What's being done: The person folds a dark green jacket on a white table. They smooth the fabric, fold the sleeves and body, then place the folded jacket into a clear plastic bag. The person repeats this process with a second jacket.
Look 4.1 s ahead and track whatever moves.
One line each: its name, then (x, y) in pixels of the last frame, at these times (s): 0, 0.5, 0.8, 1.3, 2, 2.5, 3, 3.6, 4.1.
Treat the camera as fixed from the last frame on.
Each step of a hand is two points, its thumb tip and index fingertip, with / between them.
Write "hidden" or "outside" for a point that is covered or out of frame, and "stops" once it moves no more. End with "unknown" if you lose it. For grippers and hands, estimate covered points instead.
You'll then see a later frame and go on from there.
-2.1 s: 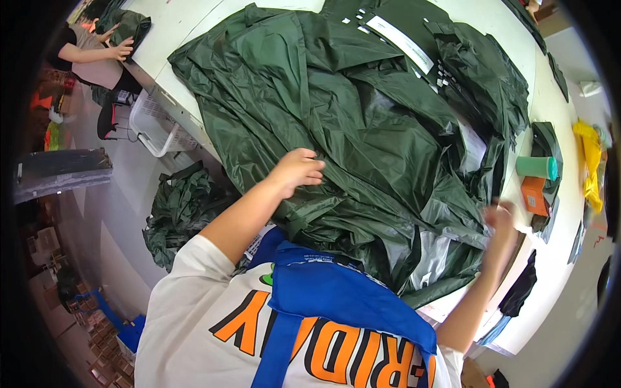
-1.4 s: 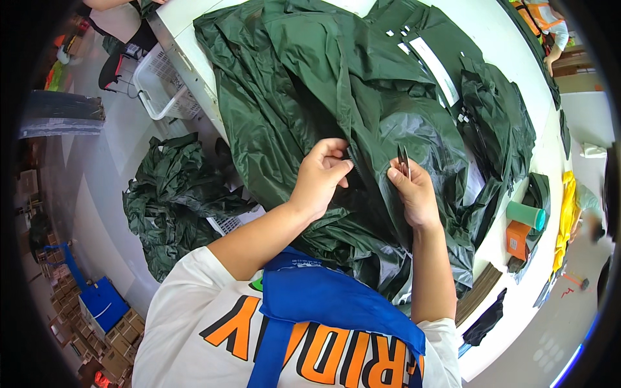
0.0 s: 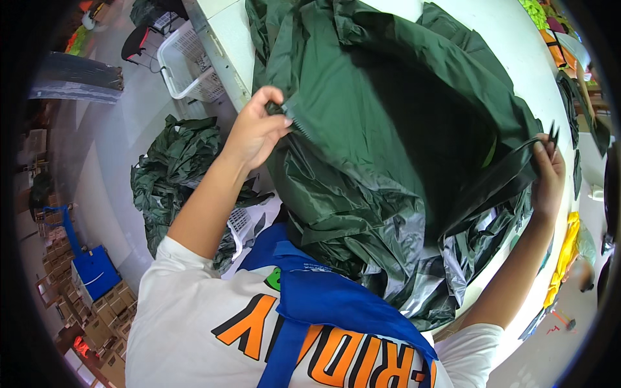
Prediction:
dark green jacket: (388, 155) (342, 135) (343, 136) (341, 141) (353, 151) (367, 151) (374, 146) (338, 97) (352, 88)
small thread snips: (552, 139) (337, 163) (341, 172) (349, 173) (391, 170) (433, 178) (420, 244) (337, 48) hidden
left hand: (289, 121)/(280, 99) (314, 149)/(316, 137) (320, 150)/(323, 138) (318, 144)/(312, 138) (345, 171)/(340, 167) (376, 242)/(373, 233) (279, 47)/(271, 28) (294, 14)/(328, 3) outside
right hand: (537, 144)/(532, 136) (323, 178)/(328, 175) (326, 184)/(334, 180) (331, 186)/(335, 180) (367, 181)/(378, 181) (411, 173)/(415, 174) (417, 246)/(422, 240) (332, 59)/(346, 29) (550, 160)/(547, 158)

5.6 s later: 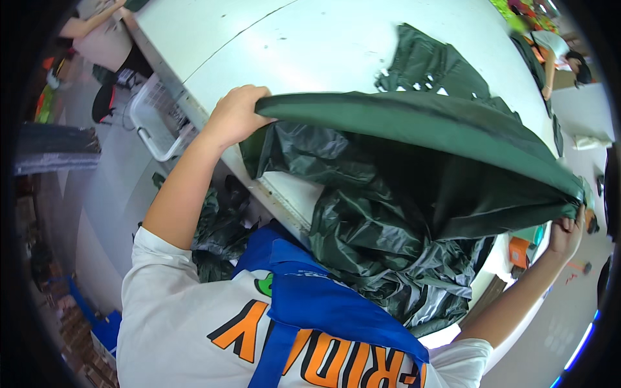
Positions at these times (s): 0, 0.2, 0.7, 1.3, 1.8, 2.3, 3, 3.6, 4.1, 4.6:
dark green jacket: (408, 184) (399, 183) (353, 180) (366, 178) (400, 205) (427, 229) (428, 233) (419, 225) (443, 232) (398, 223)
small thread snips: hidden hidden (370, 165) hidden hidden hidden hidden (438, 194) (442, 262) (441, 302)
left hand: (272, 116)/(265, 107) (279, 138)/(286, 124) (296, 90)/(320, 98) (248, 70)/(232, 43) (388, 223)/(395, 227) (446, 187)/(444, 181) (412, 142)/(421, 108) (426, 158)/(417, 147) (413, 16)/(410, 15) (285, 67)/(278, 54)
right hand: (581, 208)/(580, 194) (578, 177)/(576, 170) (344, 176)/(346, 161) (472, 211)/(465, 206) (458, 307)/(444, 304) (503, 307)/(500, 306) (426, 346)/(427, 346) (426, 188)/(414, 196) (451, 309)/(447, 314) (435, 295)/(437, 295)

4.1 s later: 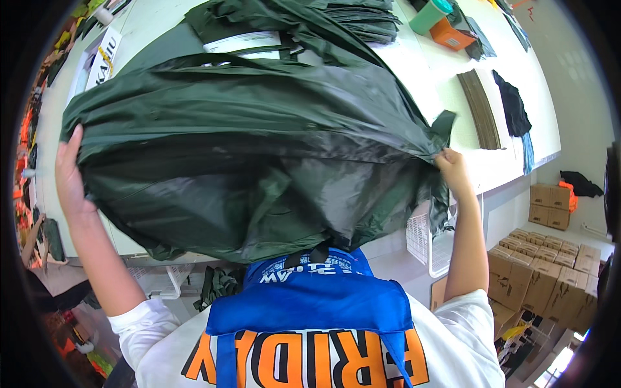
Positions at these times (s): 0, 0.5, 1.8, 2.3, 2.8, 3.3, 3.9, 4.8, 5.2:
dark green jacket: (262, 150) (277, 168) (270, 174) (259, 184) (255, 179) (233, 196) (210, 201) (181, 208) (200, 199)
small thread snips: (340, 149) (413, 165) (415, 137) (303, 152) (313, 150) (296, 155) (258, 174) (188, 214) (203, 209)
left hand: (77, 130)/(83, 121) (127, 188)/(118, 188) (321, 168)/(314, 159) (225, 194)/(219, 179) (237, 178)/(230, 178) (191, 246)/(179, 230) (176, 203)/(177, 203) (168, 220)/(174, 228) (203, 239)/(190, 222)
right hand: (436, 156)/(439, 165) (397, 168)/(403, 164) (410, 143)/(415, 139) (303, 155)/(304, 149) (309, 165)/(314, 152) (287, 170)/(292, 159) (204, 233)/(196, 233) (183, 219)/(176, 215) (201, 215)/(195, 206)

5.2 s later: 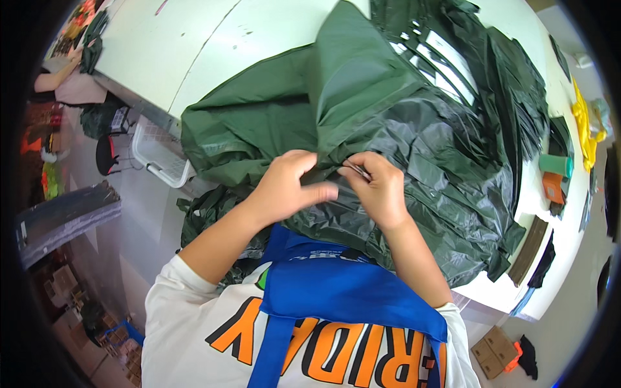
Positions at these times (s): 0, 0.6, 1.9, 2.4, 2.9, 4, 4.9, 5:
dark green jacket: (364, 160) (369, 179) hidden (432, 83) (413, 84) (407, 125) (379, 125) (381, 121)
left hand: (335, 198)/(324, 166) (188, 78)/(204, 70) unknown
right hand: (348, 173)/(354, 161) (519, 281)/(518, 279) unknown

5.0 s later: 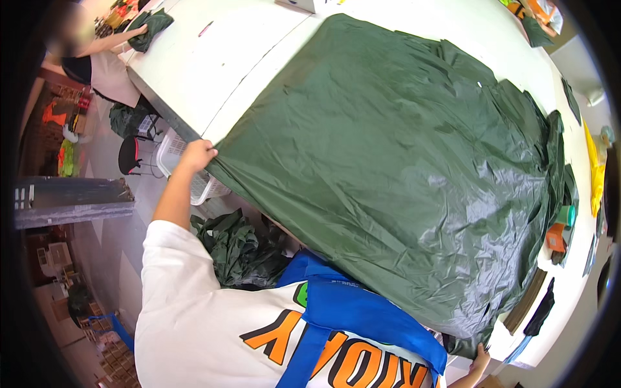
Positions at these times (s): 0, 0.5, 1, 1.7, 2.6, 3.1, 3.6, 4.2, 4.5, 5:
dark green jacket: (393, 175) (392, 164) (379, 150) (379, 151) (372, 147) (388, 147) (418, 184) (453, 211) (454, 220) (452, 242)
small thread snips: hidden hidden (445, 186) (419, 162) hidden hidden hidden (527, 255) (524, 270) (517, 293)
left hand: (215, 151)/(209, 151) (271, 178)/(276, 172) (273, 124)/(278, 128) (281, 176)/(281, 158) (267, 113)/(254, 106) (315, 102)/(311, 82) (306, 177)/(319, 153) (373, 234)/(388, 211) (375, 234)/(392, 209) (423, 299)/(441, 299)
right hand: (482, 344)/(480, 346) (504, 268)/(508, 266) (446, 192)/(449, 187) (422, 168)/(426, 162) (480, 196)/(485, 179) (473, 169)/(479, 153) (476, 308)/(483, 303) (522, 255)/(530, 255) (528, 257)/(531, 261) (438, 339)/(456, 333)

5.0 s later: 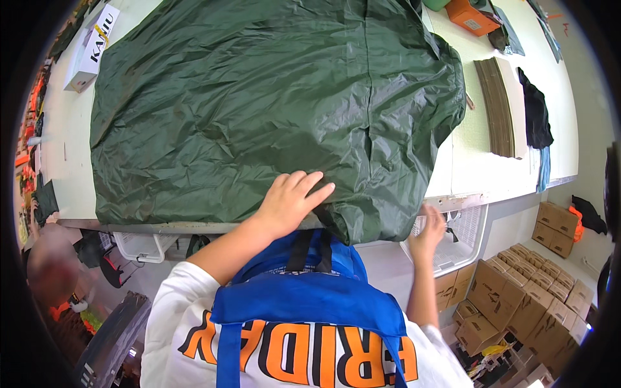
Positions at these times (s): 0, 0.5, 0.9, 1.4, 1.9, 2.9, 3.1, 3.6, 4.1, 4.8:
dark green jacket: (277, 116) (258, 118) (267, 126) (280, 126) (271, 120) (247, 115) (221, 126) (208, 128) (204, 131) (200, 133)
left hand: (307, 201)/(330, 186) (286, 172)/(324, 146) (300, 210)/(305, 183) (324, 239)/(350, 207) (335, 230)/(345, 199) (242, 218)/(241, 211) (155, 176)/(129, 175) (137, 153)/(144, 163) (154, 181)/(148, 183) (151, 152)/(144, 145)
right hand: (416, 222)/(430, 202) (367, 234)/(374, 218) (398, 278)/(399, 274) (414, 308)/(402, 297) (225, 227)/(221, 190) (423, 113)/(429, 100) (316, 203)/(306, 172) (316, 188)/(317, 158) unknown

